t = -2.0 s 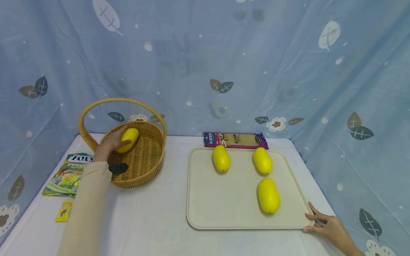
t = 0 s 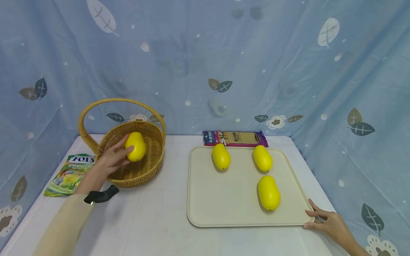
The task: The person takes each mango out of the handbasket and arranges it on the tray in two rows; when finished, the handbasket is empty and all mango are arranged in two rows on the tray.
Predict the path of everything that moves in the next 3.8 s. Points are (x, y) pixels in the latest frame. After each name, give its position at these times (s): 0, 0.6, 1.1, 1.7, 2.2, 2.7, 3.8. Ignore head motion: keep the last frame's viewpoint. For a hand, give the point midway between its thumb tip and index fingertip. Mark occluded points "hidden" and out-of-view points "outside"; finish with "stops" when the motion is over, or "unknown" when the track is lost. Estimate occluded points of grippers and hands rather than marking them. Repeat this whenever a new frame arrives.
yellow mango: (135, 146) (150, 156) (174, 168) (203, 191) (219, 193) (215, 193) hidden
left hand: (131, 141) (142, 151) (168, 164) (200, 186) (220, 189) (215, 188) unknown

